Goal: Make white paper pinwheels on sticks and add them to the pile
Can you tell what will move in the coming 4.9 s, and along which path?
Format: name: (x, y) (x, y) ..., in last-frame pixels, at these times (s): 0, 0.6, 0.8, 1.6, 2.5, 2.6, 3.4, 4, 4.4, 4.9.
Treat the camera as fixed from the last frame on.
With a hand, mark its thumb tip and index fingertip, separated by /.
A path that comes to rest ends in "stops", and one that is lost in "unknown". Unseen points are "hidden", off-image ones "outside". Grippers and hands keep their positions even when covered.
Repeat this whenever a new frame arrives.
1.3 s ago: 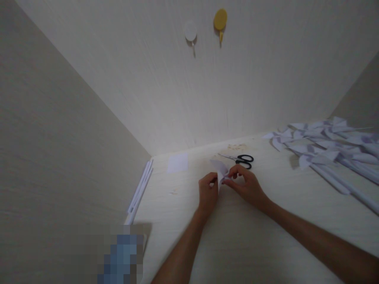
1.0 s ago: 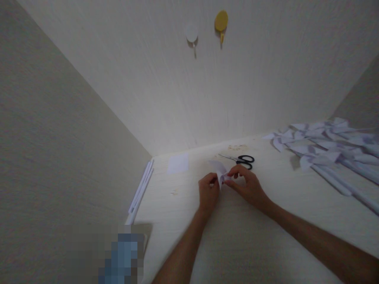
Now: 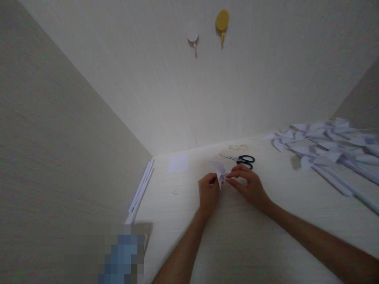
white paper pinwheel head: (222, 174) (223, 175) (223, 175) (224, 175) (224, 176) (224, 176) (224, 176) (224, 176) (213, 172) (213, 170)
left hand: (219, 179)/(224, 181) (222, 177)/(226, 180) (223, 177)/(225, 183) (224, 180)/(228, 182) (221, 181)/(229, 181) (221, 181)/(229, 181) (222, 180)/(227, 182) (223, 182)/(228, 183) (219, 175)/(220, 178) (215, 173)/(216, 176)
right hand: (227, 179)/(226, 178) (231, 174)/(230, 174) (230, 174)/(230, 175) (230, 176)/(231, 178) (229, 179)/(227, 178) (229, 179)/(226, 178) (229, 176)/(228, 176) (229, 176)/(228, 178) (239, 166)/(238, 166) (241, 164)/(239, 165)

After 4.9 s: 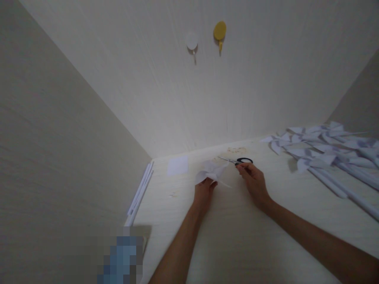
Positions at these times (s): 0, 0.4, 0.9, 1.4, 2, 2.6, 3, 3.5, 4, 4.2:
white paper pinwheel head: (212, 172) (209, 173) (210, 169) (212, 174) (214, 175) (220, 176) (222, 179) (223, 176) stops
left hand: (214, 175)/(215, 178) (215, 175)/(211, 181) (215, 175)/(212, 180) (215, 179)/(215, 180) (214, 181)/(216, 184) (216, 183)/(221, 184) (220, 184)/(227, 187) (219, 182)/(222, 182) stops
right hand: (239, 167)/(237, 168) (238, 166)/(237, 169) (238, 167)/(237, 168) (238, 167)/(236, 168) (237, 167)/(237, 168) (229, 176)/(226, 175) (227, 178)/(226, 178) (229, 177)/(229, 178) stops

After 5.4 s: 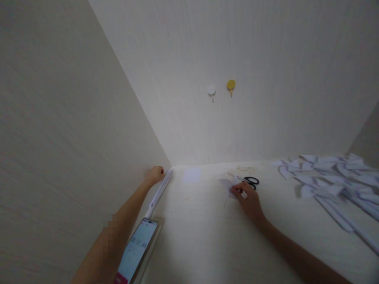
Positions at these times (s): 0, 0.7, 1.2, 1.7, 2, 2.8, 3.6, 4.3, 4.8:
white paper pinwheel head: (229, 187) (229, 186) (232, 184) (239, 178) (237, 181) (236, 181) (233, 184) (234, 184) (232, 181)
rolled white paper stick: hidden hidden (194, 173) (226, 216) (226, 222) (226, 224) (226, 226) (227, 228) (230, 225)
right hand: (233, 189)/(233, 191) (233, 189)/(233, 191) (236, 187)/(236, 189) (242, 181)/(243, 182) (241, 184)/(241, 185) stops

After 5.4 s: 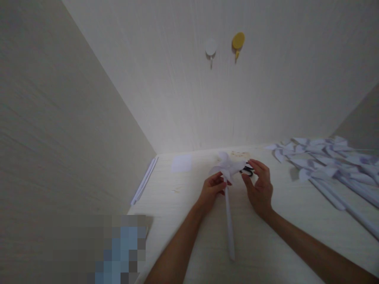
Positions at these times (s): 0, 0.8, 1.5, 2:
white paper pinwheel head: (227, 167) (218, 164) (211, 163) (209, 162)
rolled white paper stick: (229, 215) (229, 209) (227, 202) (226, 199)
left hand: (228, 184)/(228, 174) (222, 179)/(220, 176) (218, 177)/(216, 175) (216, 176)/(215, 174)
right hand: (244, 174)/(247, 162) (237, 176)/(243, 181) (223, 199)/(229, 201) (224, 197)/(229, 204)

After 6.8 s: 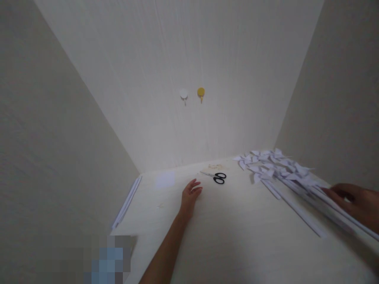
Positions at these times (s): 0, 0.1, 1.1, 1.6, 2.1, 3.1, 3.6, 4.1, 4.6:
white paper square: (165, 180) (165, 180) (165, 180) (167, 179) (168, 178) (190, 164) (199, 186) (195, 194) (200, 196)
left hand: (200, 189)/(196, 180) (201, 190)/(198, 182) (180, 184)/(183, 180) (173, 181)/(171, 180) (172, 180)/(169, 181) (180, 167)/(176, 172) (189, 188)/(187, 192) (185, 185)/(186, 191) (197, 192)/(200, 195)
right hand: (317, 194)/(326, 198) (284, 189)/(287, 192) (207, 190)/(209, 197) (207, 190)/(209, 197) (207, 190)/(209, 197) (210, 182)/(206, 180) (208, 189)/(206, 188) (207, 195)/(202, 193) (205, 193)/(206, 197)

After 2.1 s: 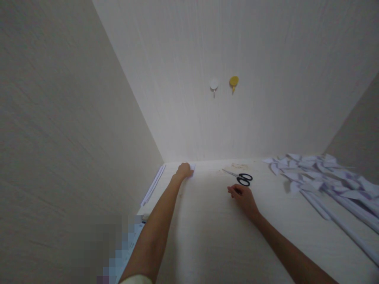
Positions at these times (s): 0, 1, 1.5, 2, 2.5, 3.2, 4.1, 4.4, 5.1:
white paper square: (189, 169) (213, 158) (221, 182) (215, 189) (220, 192) (222, 196) (222, 195) (222, 195) (225, 191)
left hand: (192, 171)/(189, 172) (203, 159)/(199, 164) (210, 181)/(207, 185) (206, 179)/(206, 184) (218, 187)/(220, 190) (221, 188)/(224, 192) (221, 188)/(221, 192) (221, 188)/(221, 191) (222, 188)/(224, 186)
right hand: (229, 187)/(230, 195) (233, 180)/(229, 177) (230, 186)/(228, 185) (229, 193)/(223, 189) (226, 190)/(227, 194) (226, 189)/(229, 194) (227, 188)/(228, 188) (227, 188)/(227, 190) (231, 185)/(231, 189)

